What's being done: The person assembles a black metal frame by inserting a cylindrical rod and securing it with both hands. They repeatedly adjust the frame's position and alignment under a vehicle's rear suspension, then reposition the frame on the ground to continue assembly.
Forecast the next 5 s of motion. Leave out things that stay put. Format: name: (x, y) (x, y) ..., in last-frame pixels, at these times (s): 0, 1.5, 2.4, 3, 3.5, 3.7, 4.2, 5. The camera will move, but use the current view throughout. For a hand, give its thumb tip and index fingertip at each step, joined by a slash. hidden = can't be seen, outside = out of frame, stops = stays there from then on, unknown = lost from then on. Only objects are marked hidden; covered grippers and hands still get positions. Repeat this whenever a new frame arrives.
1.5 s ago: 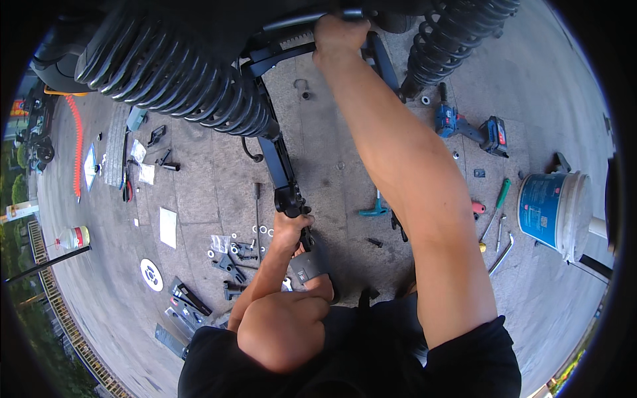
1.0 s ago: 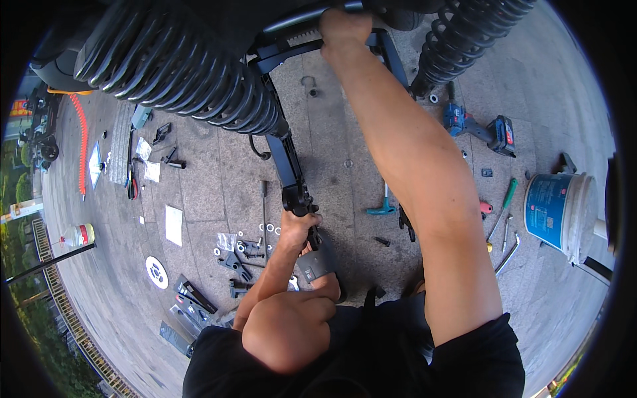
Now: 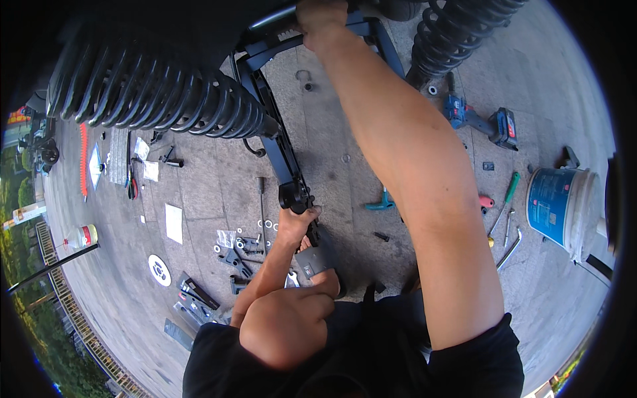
black metal swingarm frame: (281, 155) (379, 109) (390, 111) (390, 109) (390, 109) (391, 106) (391, 100) (396, 96)
left hand: (318, 208)/(310, 199) (205, 178)/(209, 177) (190, 55)/(201, 53) (188, 60)/(197, 59) (295, 63)/(293, 50) (290, 6)/(284, 5) (308, 26)/(290, 21) (298, 13)/(276, 16)
right hand: (302, 3)/(306, 3) (375, 153)/(384, 118) (390, 141)/(389, 109) (391, 142)/(384, 112) (389, 139)/(385, 112) (390, 138)/(386, 108) (390, 137)/(386, 109) (397, 130)/(391, 108)

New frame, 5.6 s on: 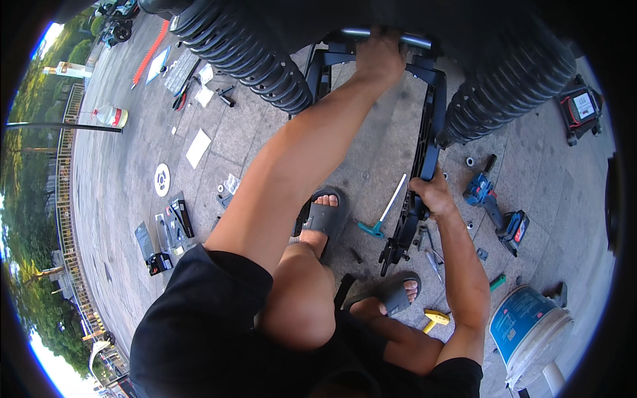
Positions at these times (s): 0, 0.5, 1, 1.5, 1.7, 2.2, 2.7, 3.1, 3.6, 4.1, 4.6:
left hand: (405, 49)/(396, 33) (406, 47)/(400, 33) (383, 39)/(375, 30) (411, 34)/(403, 21) (411, 42)/(400, 26) (411, 46)/(403, 31) (414, 43)/(407, 29) (412, 43)/(407, 30) (407, 42)/(404, 30) (407, 48)/(406, 35) (410, 46)/(409, 31)

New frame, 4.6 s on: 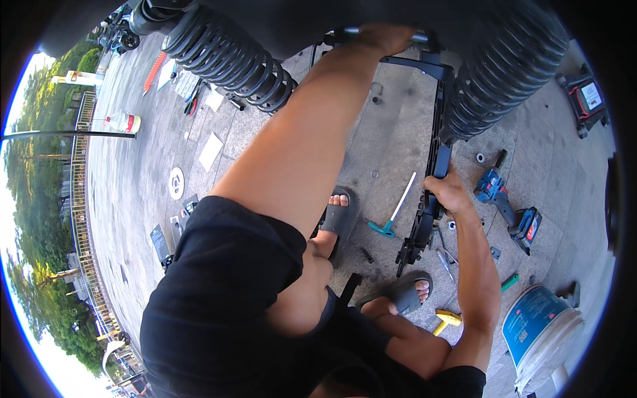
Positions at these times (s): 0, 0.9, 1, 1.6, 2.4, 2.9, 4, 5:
left hand: (411, 42)/(410, 27) (417, 39)/(417, 21) (419, 39)/(418, 21) (419, 41)/(419, 21) (424, 43)/(425, 24) (416, 39)/(417, 23) (264, 44)/(275, 43) (276, 54)/(286, 55)

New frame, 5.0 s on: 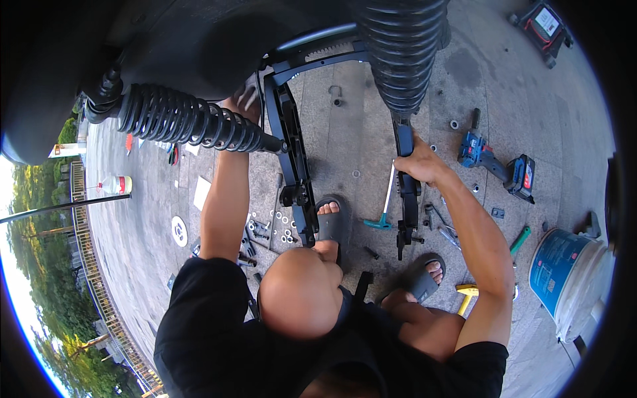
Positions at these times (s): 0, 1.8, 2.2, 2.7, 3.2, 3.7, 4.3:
black metal swingarm frame: (403, 135) (372, 127) (377, 130) (377, 131) (377, 135) (374, 134) (370, 139)
small silver spacer bushing: (454, 124) (454, 124) (454, 124) (425, 92) (380, 53) (363, 42) hidden
left hand: (231, 89)/(242, 86) (379, 143)/(386, 150) (371, 140)/(386, 158) (370, 140)/(385, 156) (378, 151)/(386, 156) (375, 156)/(380, 158) (373, 158)/(378, 160)
right hand: (398, 163)/(404, 132) (388, 181)/(394, 157) (442, 173)/(443, 166) (457, 127)/(453, 118) (386, 60)/(383, 52) (368, 48)/(370, 42) (368, 47)/(367, 40)

